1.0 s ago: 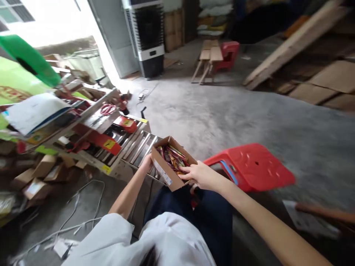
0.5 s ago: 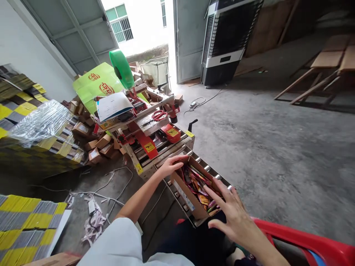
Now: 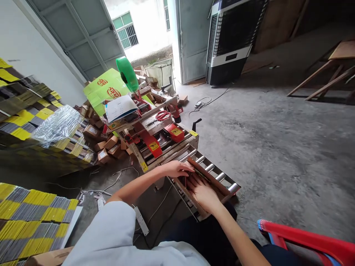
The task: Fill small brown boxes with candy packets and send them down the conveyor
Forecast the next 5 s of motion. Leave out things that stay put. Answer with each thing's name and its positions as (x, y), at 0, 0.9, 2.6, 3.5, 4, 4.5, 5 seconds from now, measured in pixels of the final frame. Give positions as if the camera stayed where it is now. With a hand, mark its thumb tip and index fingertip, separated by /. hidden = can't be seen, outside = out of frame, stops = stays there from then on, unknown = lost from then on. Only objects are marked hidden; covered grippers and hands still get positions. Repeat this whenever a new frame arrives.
small brown box of candy packets: (202, 188) (198, 182) hidden hidden hidden hidden hidden
left hand: (189, 178)/(196, 175) (188, 158)/(189, 159) (267, 251)/(277, 228) unknown
right hand: (190, 190)/(184, 180) (206, 187)/(217, 173) unknown

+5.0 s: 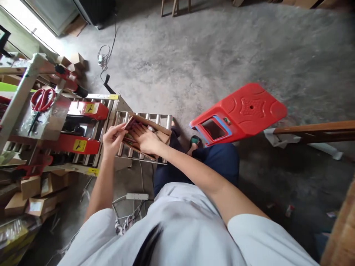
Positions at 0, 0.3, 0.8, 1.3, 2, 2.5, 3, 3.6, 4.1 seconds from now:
small brown box of candy packets: outside outside outside outside outside outside outside (296, 161) (136, 139)
left hand: (126, 132)/(125, 123) (127, 125)/(127, 113) (140, 121)/(140, 122) (142, 121)/(138, 112) (169, 148)/(158, 128) unknown
right hand: (132, 144)/(131, 131) (138, 131)/(130, 126) (154, 126)/(159, 122) (152, 129)/(154, 125) (179, 147)/(172, 132) (277, 182)/(273, 172) outside (316, 215)/(301, 216) (155, 149)/(149, 151)

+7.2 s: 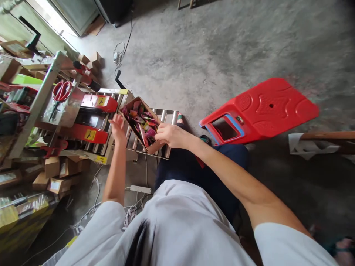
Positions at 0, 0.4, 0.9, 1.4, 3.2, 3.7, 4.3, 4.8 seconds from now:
small brown box of candy packets: (142, 124) (146, 127) (143, 133) (143, 132) hidden hidden hidden hidden
small brown box of candy packets: hidden hidden hidden hidden outside outside (141, 126) (142, 128)
left hand: (109, 116)/(117, 107) (128, 116)/(128, 110) (135, 112)/(136, 115) (150, 126)/(147, 129) (210, 141)/(211, 127) unknown
right hand: (160, 140)/(159, 143) (136, 136)/(135, 125) (150, 130)/(136, 123) (153, 129)/(147, 117) unknown

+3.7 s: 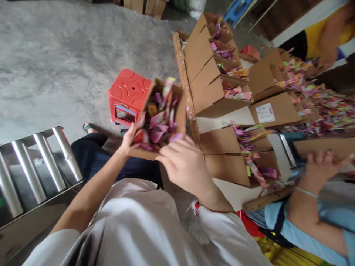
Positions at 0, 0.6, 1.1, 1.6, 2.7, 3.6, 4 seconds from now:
small brown box of candy packets: (160, 120) outside outside (4, 187) outside outside outside
right hand: (161, 153)/(165, 161) (14, 188)/(9, 189) outside (28, 177)/outside (26, 201)/(22, 179) outside (3, 199)/outside

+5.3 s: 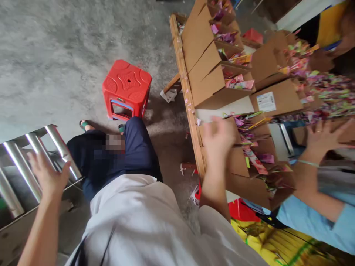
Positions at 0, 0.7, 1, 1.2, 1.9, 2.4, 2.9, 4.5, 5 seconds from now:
small brown box of candy packets: (244, 129) (244, 130) (217, 128) (136, 119) outside (4, 174) outside hidden hidden
small brown box of candy packets: (248, 159) (248, 159) (248, 159) hidden hidden hidden hidden (233, 130) (181, 127)
left hand: (73, 161)/(39, 147) (177, 140)/(175, 138) (172, 126)/(183, 131) (125, 126)/(138, 130) outside outside outside (113, 139)/(106, 128) (149, 125)/(166, 136)
right hand: (205, 126)/(208, 119) (247, 137)/(253, 134) (216, 155)/(229, 172) (142, 163)/(150, 172) (6, 201)/outside outside (12, 194)/outside (227, 134)/(233, 134) (192, 165)/(195, 170)

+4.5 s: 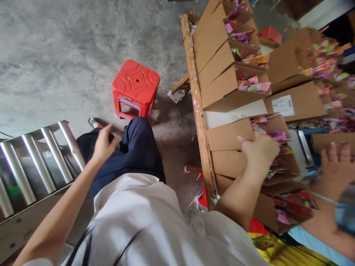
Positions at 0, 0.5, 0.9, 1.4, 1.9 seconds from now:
small brown box of candy packets: (244, 134) (188, 129) (1, 165) (2, 183) (20, 176)
left hand: (120, 137)/(113, 125) (156, 125)/(172, 136) unknown
right hand: (237, 138)/(243, 138) (198, 167)/(201, 174) (60, 171)/(54, 177) outside/(12, 188) outside

